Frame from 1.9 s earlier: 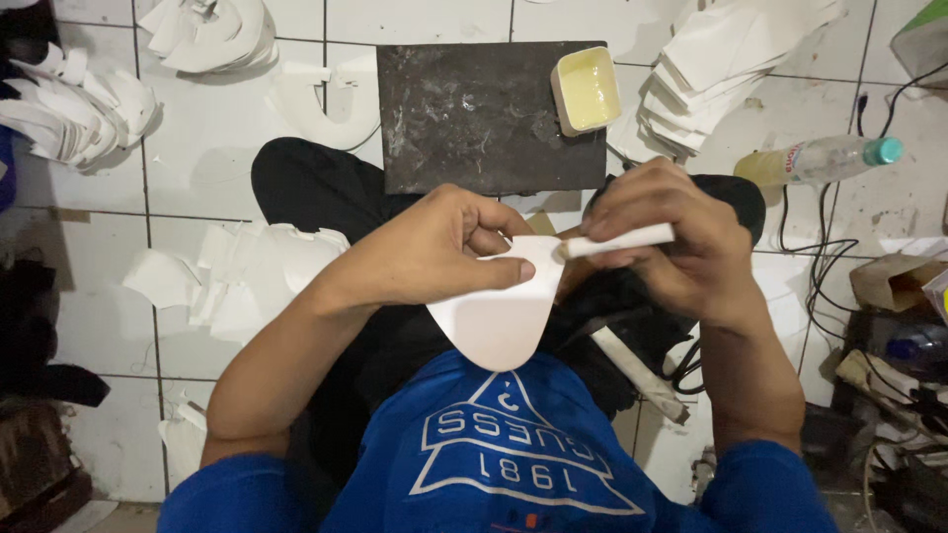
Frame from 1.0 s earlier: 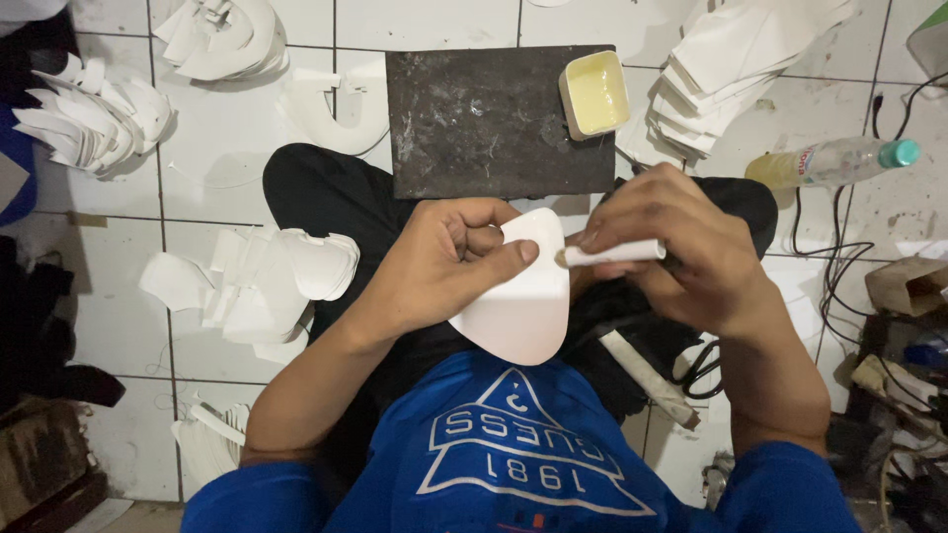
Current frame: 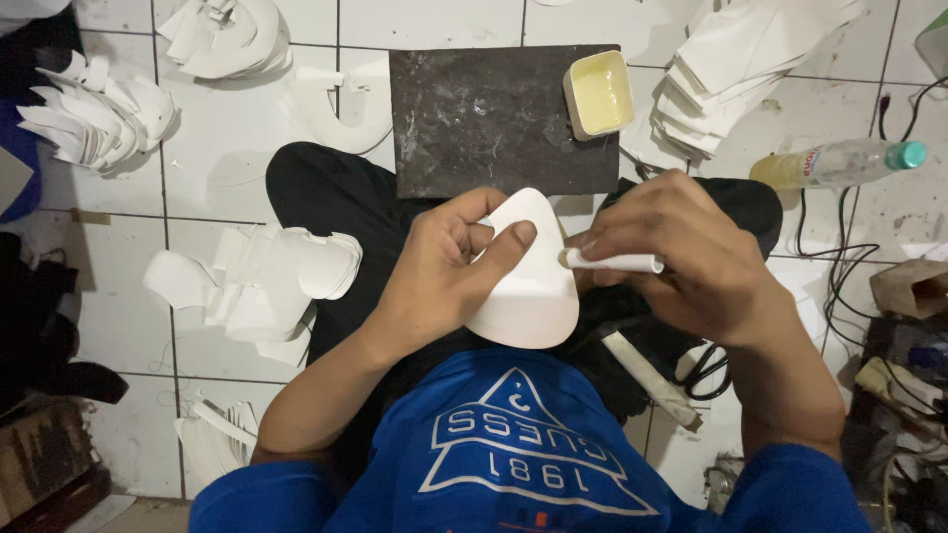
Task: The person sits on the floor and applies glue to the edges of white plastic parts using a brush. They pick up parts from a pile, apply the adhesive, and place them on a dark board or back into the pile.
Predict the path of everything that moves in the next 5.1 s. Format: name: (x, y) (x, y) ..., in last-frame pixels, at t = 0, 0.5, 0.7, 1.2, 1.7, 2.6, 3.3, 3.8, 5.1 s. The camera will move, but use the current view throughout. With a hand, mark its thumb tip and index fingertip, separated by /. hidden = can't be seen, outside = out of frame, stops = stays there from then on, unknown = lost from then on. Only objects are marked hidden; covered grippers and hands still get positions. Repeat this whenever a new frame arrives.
white glue brush: (612, 262) (616, 268) (630, 255) (613, 256) (621, 264) (618, 268) (621, 87) (628, 82) (599, 197)
white notched triangular part: (526, 275) (522, 254) (530, 272) (529, 266) (522, 262) (502, 243) (465, 214) (459, 212) (493, 231)
left hand: (531, 230)/(527, 241) (543, 264)/(539, 211) (552, 278)/(549, 288) (552, 272)/(487, 294) (546, 258)/(549, 260) (523, 230)/(526, 250) (466, 190)/(483, 164) (483, 200)/(479, 180) (527, 225)/(530, 216)
right hand: (586, 267)/(584, 253) (596, 267)/(588, 257) (622, 239)/(602, 240) (628, 241)/(589, 241) (606, 258)/(592, 248) (598, 268)/(591, 249) (618, 93)/(618, 72) (617, 85)/(626, 75) (598, 192)/(591, 188)

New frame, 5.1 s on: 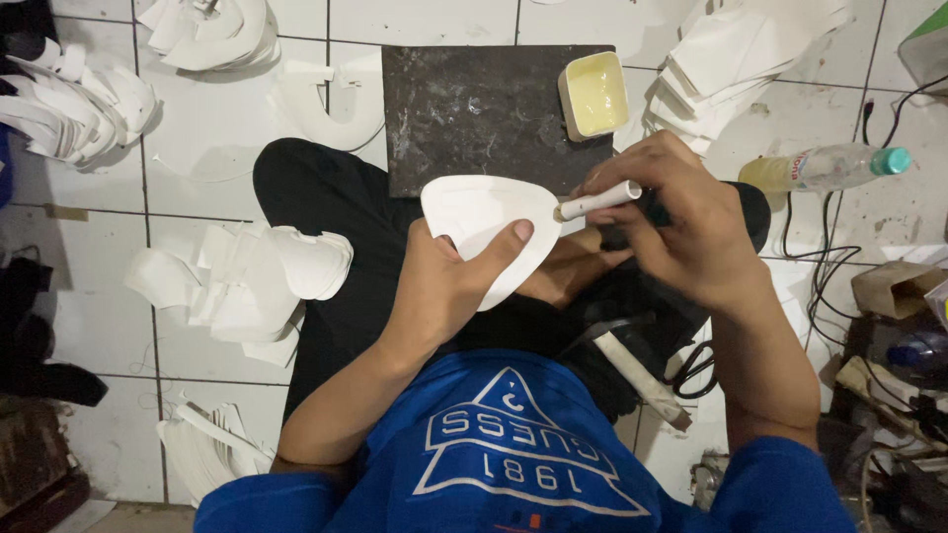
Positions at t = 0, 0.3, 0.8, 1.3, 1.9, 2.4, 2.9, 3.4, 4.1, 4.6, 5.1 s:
white glue brush: (598, 201) (600, 203) (602, 211) (654, 204) (605, 226) (612, 231) (601, 266) (589, 267) (579, 268) (601, 253) (611, 255)
white notched triangular part: (490, 234) (492, 227) (496, 221) (497, 197) (496, 197) (500, 197) (481, 185) (486, 194) (499, 209) (491, 203) (509, 224)
left hand: (525, 228)/(527, 218) (512, 225)/(521, 191) (517, 220)/(522, 183) (509, 221)/(472, 286) (515, 227)/(534, 219) (517, 236)/(518, 179) (504, 220)/(497, 174) (510, 216)/(491, 174) (505, 232)/(514, 234) (501, 225)/(507, 212) (507, 244)/(514, 227)
right hand: (598, 195)/(590, 192) (614, 197)/(597, 192) (615, 207)/(594, 201) (651, 208)/(680, 191) (595, 233)/(618, 216) (591, 236)/(621, 223) (591, 272)/(595, 262) (572, 261)/(578, 257) (568, 277)/(575, 260) (586, 258)/(599, 241) (599, 257)/(611, 238)

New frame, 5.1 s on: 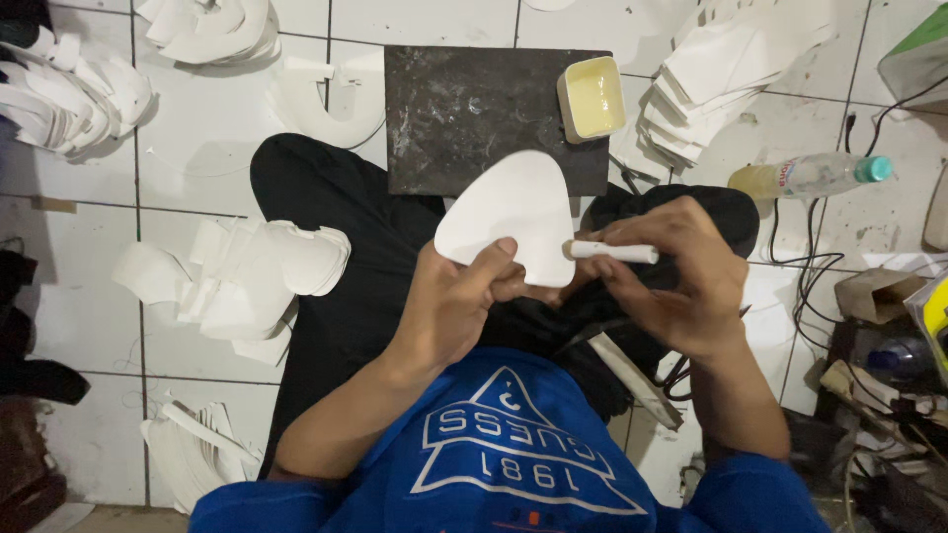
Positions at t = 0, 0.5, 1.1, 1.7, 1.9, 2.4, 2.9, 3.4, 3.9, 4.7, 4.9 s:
white glue brush: (610, 252) (766, 163) (682, 187) (645, 128) (598, 85) (618, 111) (618, 133) (616, 131) (626, 134) (685, 195) (662, 238)
white notched triangular part: (512, 219) (480, 196) (321, 15) (330, 9) stops
white notched triangular part: (314, 261) (314, 261) (314, 261) (314, 261) (314, 261) (314, 261) (314, 261) (309, 250) (295, 248) (460, 212) (488, 227)
left hand: (510, 238)/(516, 223) (478, 210)/(473, 181) (327, 30)/(328, 34) (320, 23)/(323, 33) (314, 40)/(316, 36) (281, 119)/(272, 114) (281, 147)/(263, 163) (312, 254)/(274, 262) (316, 257)/(268, 262) (488, 234)/(483, 215) (508, 253)/(505, 247)
right hand: (598, 253)/(611, 235) (754, 156)/(789, 152) (680, 186)/(697, 180) (639, 131)/(652, 120) (588, 83)/(597, 78) (601, 115)/(619, 103) (615, 134)/(623, 130) (609, 131)/(623, 122) (621, 135)/(635, 127) (683, 198)/(692, 177) (660, 249)/(662, 226)

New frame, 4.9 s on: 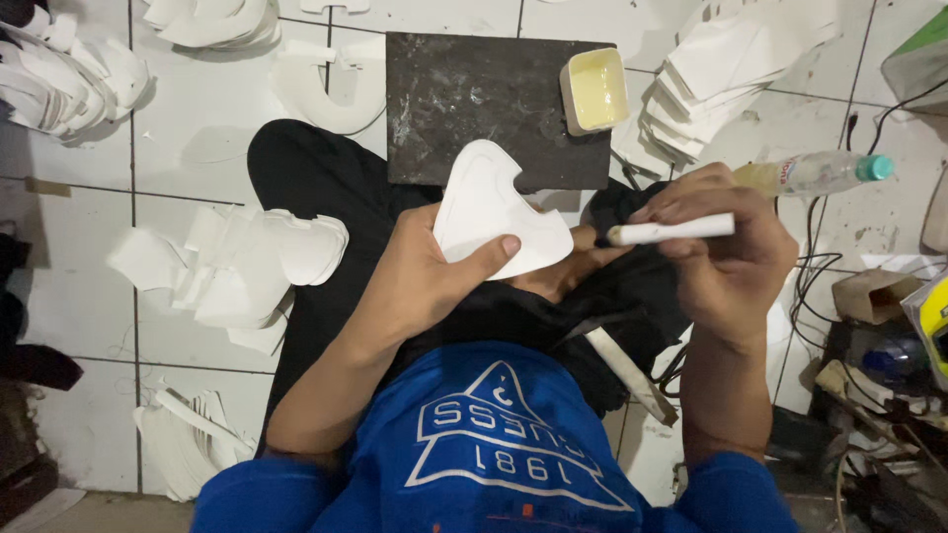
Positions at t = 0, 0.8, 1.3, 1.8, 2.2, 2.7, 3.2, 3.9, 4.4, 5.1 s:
white glue brush: (671, 230) (614, 243) (628, 247) (600, 248) (601, 242) (564, 329) (554, 343) (585, 240) (600, 252) (599, 264)
white notched triangular part: (493, 218) (492, 231) (490, 220) (493, 220) (489, 218) (498, 201) (510, 248) (509, 255) (499, 239) (493, 230)
left hand: (514, 243)/(510, 238) (520, 259)/(538, 227) (505, 238)/(524, 189) (487, 222)/(515, 180) (482, 218)/(506, 169) (449, 220)/(484, 143) (518, 249)/(503, 257) (529, 254)/(488, 271) (514, 231)/(535, 230) (512, 228)/(535, 222)
right hand: (669, 241)/(671, 218) (620, 234)/(600, 235) (637, 223)/(616, 234) (621, 235)/(589, 233) (594, 236)/(591, 230) (563, 349)/(547, 323) (549, 356)/(531, 344) (596, 229)/(574, 228) (602, 230)/(583, 237) (594, 249)/(583, 247)

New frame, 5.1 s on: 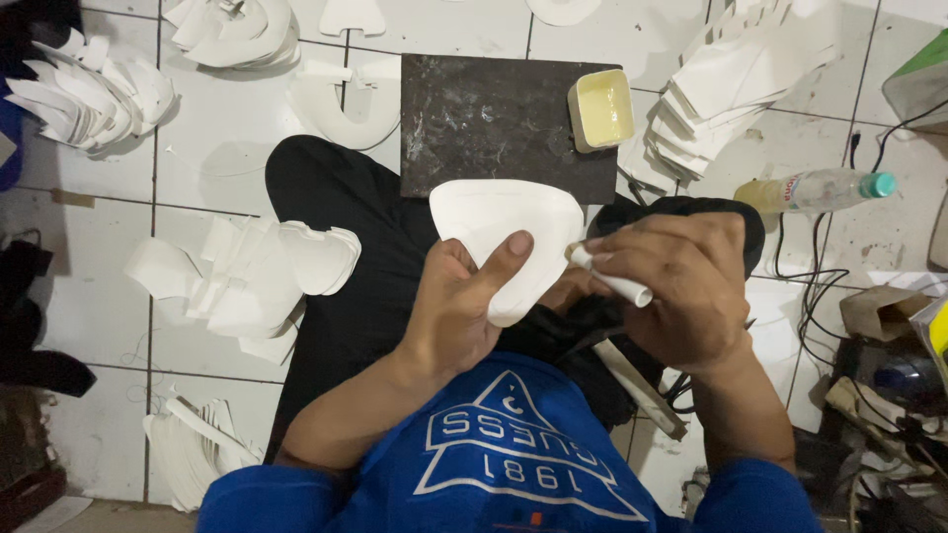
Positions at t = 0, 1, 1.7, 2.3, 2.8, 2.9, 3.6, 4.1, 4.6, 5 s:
white glue brush: (609, 275) (623, 240) (613, 245) (613, 275) (614, 293) (621, 288) (580, 283) (574, 276) (673, 252) (725, 223)
white notched triangular part: (507, 241) (510, 240) (510, 231) (504, 208) (491, 203) (494, 207) (504, 213) (505, 218) (481, 187) (365, 11)
left hand: (525, 240)/(546, 234) (532, 251)/(540, 214) (533, 262)/(527, 199) (517, 237)/(519, 184) (509, 234)/(498, 185) (503, 239)/(491, 188) (518, 251)/(516, 220) (520, 243)/(533, 233) (500, 223)/(495, 171) (371, 18)/(377, 17)
right hand: (604, 260)/(594, 259) (606, 244)/(624, 225) (610, 252)/(613, 239) (597, 276)/(614, 267) (600, 288)/(604, 290) (600, 286)/(612, 285) (578, 281)/(572, 274) (566, 277)/(561, 263) (657, 248)/(668, 241) (721, 219)/(730, 217)

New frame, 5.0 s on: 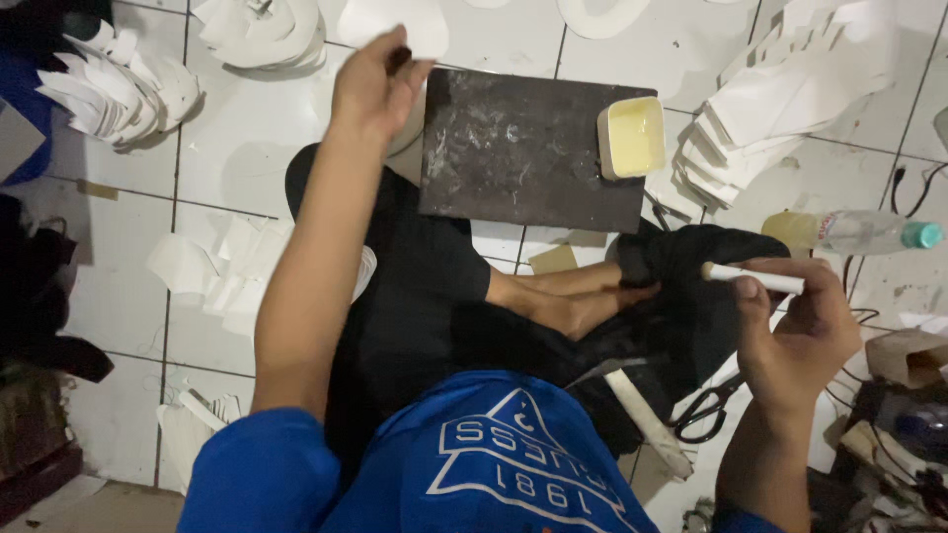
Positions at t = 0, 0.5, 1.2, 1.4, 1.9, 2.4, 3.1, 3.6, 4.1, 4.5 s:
white glue brush: (754, 278) (735, 252) (639, 132) (636, 135) (645, 179) (660, 176) (647, 190) (674, 350) (643, 363) (658, 376)
white notched triangular part: (394, 27) (469, 17) (471, 40) stops
white notched triangular part: (363, 271) (363, 271) (363, 271) (363, 271) (363, 271) (333, 265) (390, 259) (525, 301) (528, 338) (521, 331)
left hand: (400, 32)/(406, 30) (473, 32)/(472, 41) (420, 39)/(420, 39) (356, 60)/(359, 61) (297, 154)/(286, 164) (347, 272)/(297, 264) (402, 251)/(407, 222) (539, 333)/(536, 330) (542, 372)/(535, 371) (544, 371)/(572, 328)
right hand: (751, 275)/(760, 272) (734, 249)/(741, 249) (632, 134)/(640, 127) (628, 139)/(634, 130) (646, 184)/(656, 171) (653, 179)/(663, 170) (648, 197)/(653, 180) (670, 353)/(668, 338) (663, 372)/(630, 349) (668, 390)/(647, 364)

